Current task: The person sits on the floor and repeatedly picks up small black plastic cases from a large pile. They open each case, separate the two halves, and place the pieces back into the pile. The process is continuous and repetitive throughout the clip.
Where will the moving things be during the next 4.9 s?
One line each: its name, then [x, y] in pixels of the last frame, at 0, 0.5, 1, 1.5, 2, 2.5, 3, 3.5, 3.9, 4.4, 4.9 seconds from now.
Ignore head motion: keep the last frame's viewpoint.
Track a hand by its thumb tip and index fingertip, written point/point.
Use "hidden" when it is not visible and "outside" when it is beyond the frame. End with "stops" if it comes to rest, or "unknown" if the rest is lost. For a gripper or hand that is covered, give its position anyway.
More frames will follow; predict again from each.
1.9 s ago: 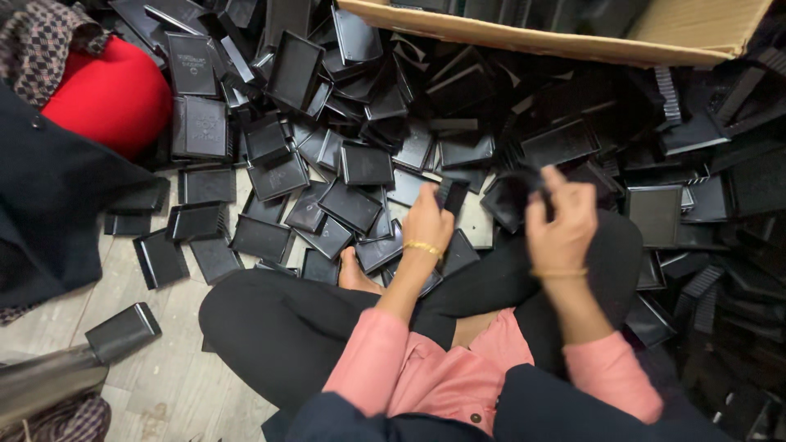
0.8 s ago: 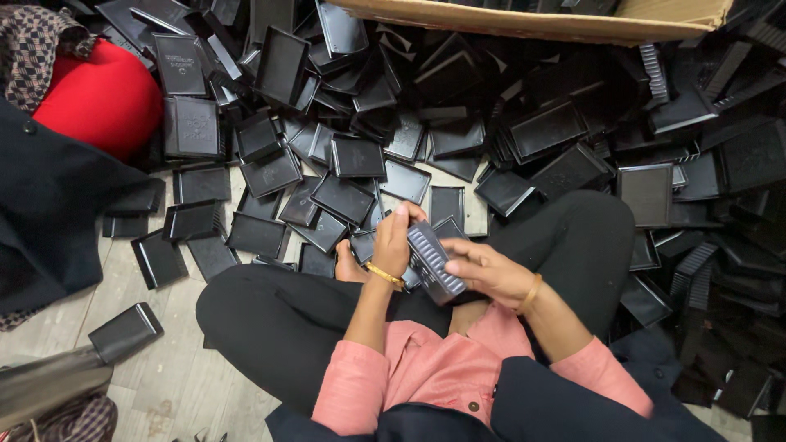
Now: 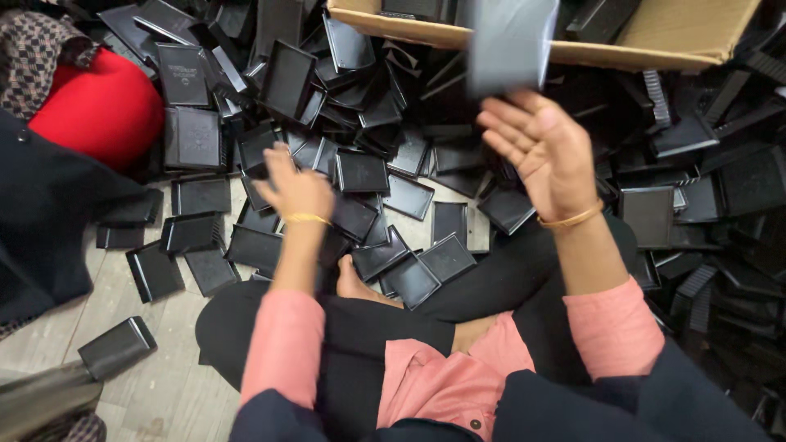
black plastic case half: [259, 147] [371, 203] [386, 255] [395, 250] [394, 264] hidden hidden hidden hidden hidden hidden
black plastic case half: hidden [449, 228] [408, 247] [404, 247] [398, 254] hidden hidden hidden hidden hidden hidden
black plastic case half: hidden hidden hidden hidden hidden hidden [405, 163] [393, 263] [422, 264] [437, 269] [437, 264]
black plastic case half: hidden hidden hidden hidden hidden hidden [451, 222] [432, 224] [443, 275] [448, 264] [446, 262]
left hand: [321, 181]/[312, 181] [351, 213]/[345, 189] [354, 217]/[393, 205] [372, 215]/[394, 199] [344, 217]/[366, 235] [416, 175]/[416, 161] [419, 188]/[411, 145] [368, 235]/[385, 226] [397, 229]/[414, 223] [417, 230]/[437, 218] [410, 227]/[437, 215]
right hand: [513, 133]/[505, 130] [461, 232]/[460, 216] [407, 268]/[419, 234] [408, 274]/[411, 234] [410, 280]/[423, 261] [460, 201]/[471, 186] [443, 239]/[460, 197] [432, 232]/[438, 209] [450, 244]/[450, 231] [446, 270]/[459, 226] [441, 287]/[453, 245]

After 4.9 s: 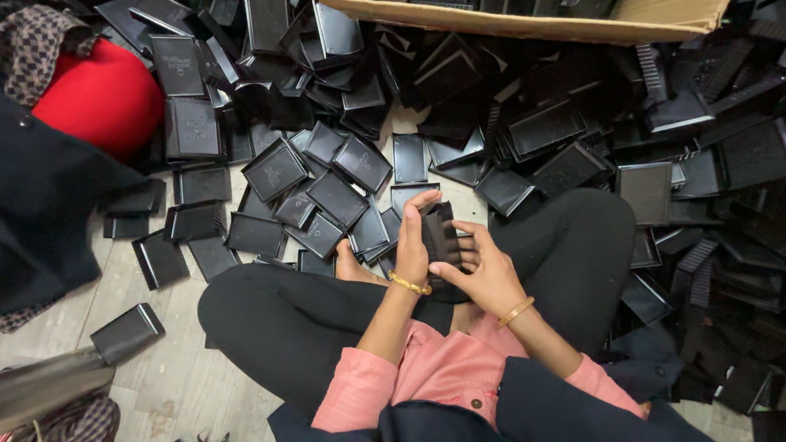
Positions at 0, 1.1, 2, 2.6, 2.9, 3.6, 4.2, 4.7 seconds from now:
black plastic case half: hidden hidden [418, 237] [397, 238] [411, 235] [410, 246] hidden hidden
black plastic case half: hidden hidden [465, 174] [418, 227] [419, 231] [414, 237] hidden hidden
black plastic case half: hidden hidden hidden hidden hidden hidden [389, 211] [377, 227]
black plastic case half: hidden hidden [425, 171] [425, 171] [425, 171] [425, 171] [433, 172] [394, 214]
left hand: [408, 209]/[435, 197] [252, 175]/[242, 167] [386, 238]/[392, 212] [365, 210]/[398, 192] [373, 209]/[402, 192] [377, 198]/[374, 204] [377, 211]/[358, 188] [351, 197]/[375, 179]
right hand: [441, 269]/[453, 226] [513, 86]/[491, 83] [474, 176]/[476, 155] [410, 258]/[424, 209] [406, 272]/[419, 221] [430, 243]/[440, 231] [435, 206]/[435, 165] [407, 247]/[416, 210]

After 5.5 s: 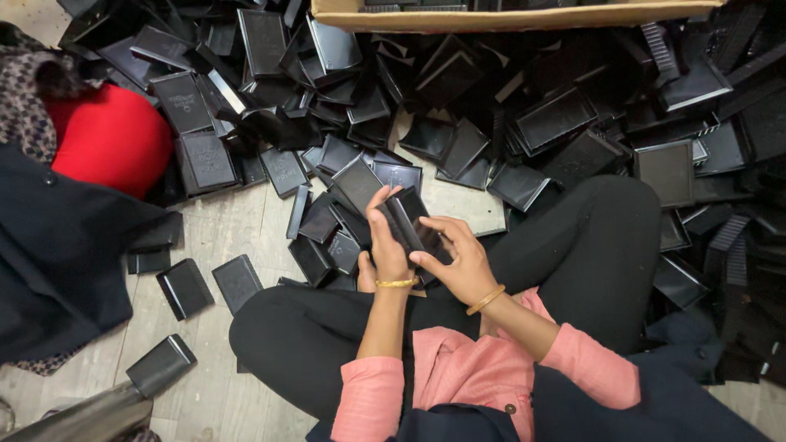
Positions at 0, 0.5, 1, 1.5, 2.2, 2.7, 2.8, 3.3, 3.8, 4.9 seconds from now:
black plastic case half: [403, 227] [412, 250] hidden hidden hidden hidden hidden hidden hidden hidden
black plastic case half: [414, 221] [415, 241] hidden hidden hidden hidden hidden hidden hidden hidden
black plastic case half: hidden hidden hidden [292, 156] [432, 197] [460, 220] [467, 221] [424, 224] [430, 238] hidden
black plastic case half: hidden hidden hidden hidden [480, 187] [473, 221] [480, 222] [441, 219] [433, 227] hidden
left hand: [371, 211]/[388, 187] [380, 202]/[382, 221] [314, 158]/[303, 158] [319, 165]/[284, 154] [407, 210]/[394, 174] [473, 250]/[424, 185] [478, 250]/[432, 187] [417, 212]/[417, 179] [409, 195]/[397, 213] [356, 189]/[352, 178]
right hand: [415, 256]/[426, 219] [438, 243]/[427, 237] [460, 104]/[454, 103] [415, 217]/[412, 169] [493, 199]/[475, 171] [450, 254]/[452, 217] [453, 256]/[452, 222] [441, 253]/[450, 191] [455, 248]/[442, 235] [436, 225]/[440, 211]

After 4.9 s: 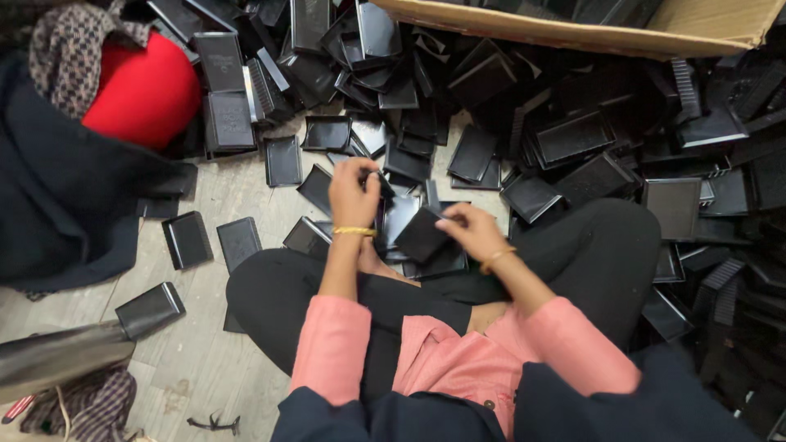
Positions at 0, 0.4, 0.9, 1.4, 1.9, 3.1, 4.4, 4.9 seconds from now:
black plastic case half: [376, 187] [387, 210] [390, 228] [390, 226] hidden hidden hidden hidden
black plastic case half: [424, 233] [455, 229] [424, 217] [471, 230] [462, 219] hidden hidden hidden
black plastic case half: hidden hidden hidden [364, 181] [439, 236] hidden hidden hidden
left hand: [372, 176]/[369, 165] [356, 210]/[363, 187] [366, 181]/[376, 184] [376, 166]/[333, 126] [434, 216]/[435, 190] [461, 227]/[458, 225] [431, 209]/[462, 195] [431, 210]/[449, 196]
right hand: [442, 226]/[447, 214] [461, 219]/[466, 191] [431, 256]/[440, 225] [466, 250]/[485, 203] [460, 248]/[483, 194] [529, 131]/[523, 91] [468, 244]/[493, 198] [465, 263]/[476, 219]

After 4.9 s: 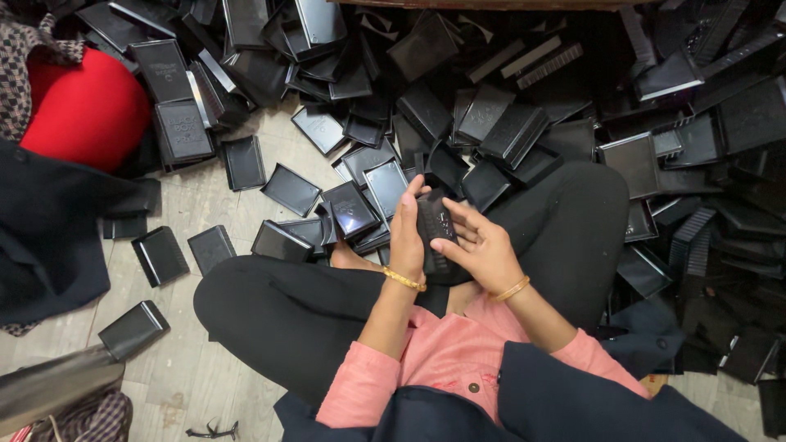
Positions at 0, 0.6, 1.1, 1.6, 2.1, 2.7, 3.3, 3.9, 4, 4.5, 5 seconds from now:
black plastic case: [437, 231] [430, 250] outside hidden hidden hidden hidden hidden hidden hidden hidden
black plastic case half: [387, 188] [387, 188] [387, 181] [363, 209] [402, 211] [419, 228] hidden hidden hidden hidden hidden
black plastic case half: hidden hidden hidden [422, 152] [413, 206] [426, 221] hidden hidden hidden hidden hidden
black plastic case half: hidden hidden hidden [369, 170] [369, 170] [369, 170] [382, 180] [411, 181] [413, 195] [459, 200] [448, 231]
black plastic case half: hidden hidden hidden hidden hidden hidden hidden [611, 201] [615, 210] [465, 203] [451, 232]
left hand: [402, 195]/[421, 178] [410, 203]/[400, 219] [423, 188]/[403, 166] [356, 213]/[343, 176] [364, 182]/[388, 158] [395, 184]/[392, 195] [382, 169]/[376, 163] [393, 194]/[384, 164] [384, 184]/[402, 165] [425, 180]/[448, 164] [422, 192]/[405, 213]
right hand: [442, 244]/[449, 198] [443, 247]/[431, 242] [499, 72]/[490, 67] [427, 186]/[439, 134] [409, 237]/[416, 190] [446, 233]/[426, 221] [526, 105]/[521, 84] [626, 210]/[632, 181] [606, 229]/[633, 198] [452, 243]/[473, 192] [466, 250]/[460, 236]

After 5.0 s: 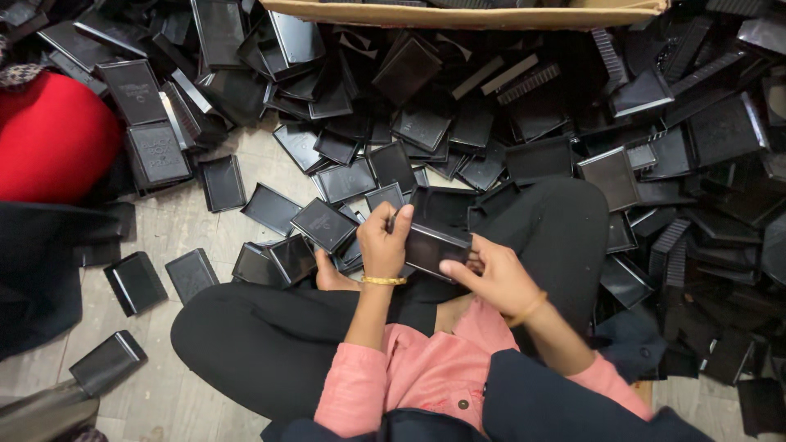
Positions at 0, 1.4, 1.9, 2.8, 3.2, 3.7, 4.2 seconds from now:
black plastic case half: hidden [395, 215] [414, 226] hidden hidden hidden hidden
black plastic case half: hidden [432, 208] [422, 223] hidden hidden hidden hidden
black plastic case half: hidden hidden hidden [395, 210] [373, 206] [391, 219] [415, 228]
black plastic case half: hidden hidden hidden hidden [435, 173] [453, 208] [425, 222]
left hand: [407, 206]/[391, 228] [349, 188]/[384, 166] [383, 190]/[407, 177] [423, 204]/[419, 180] [369, 228]/[357, 201] [395, 224]/[398, 198] [378, 209]/[381, 195]
right hand: [453, 264]/[447, 249] [446, 242]/[451, 199] [444, 253]/[438, 219] [494, 114]/[503, 96] [441, 202]/[457, 154] [457, 249]/[472, 200] [426, 270]/[438, 218]

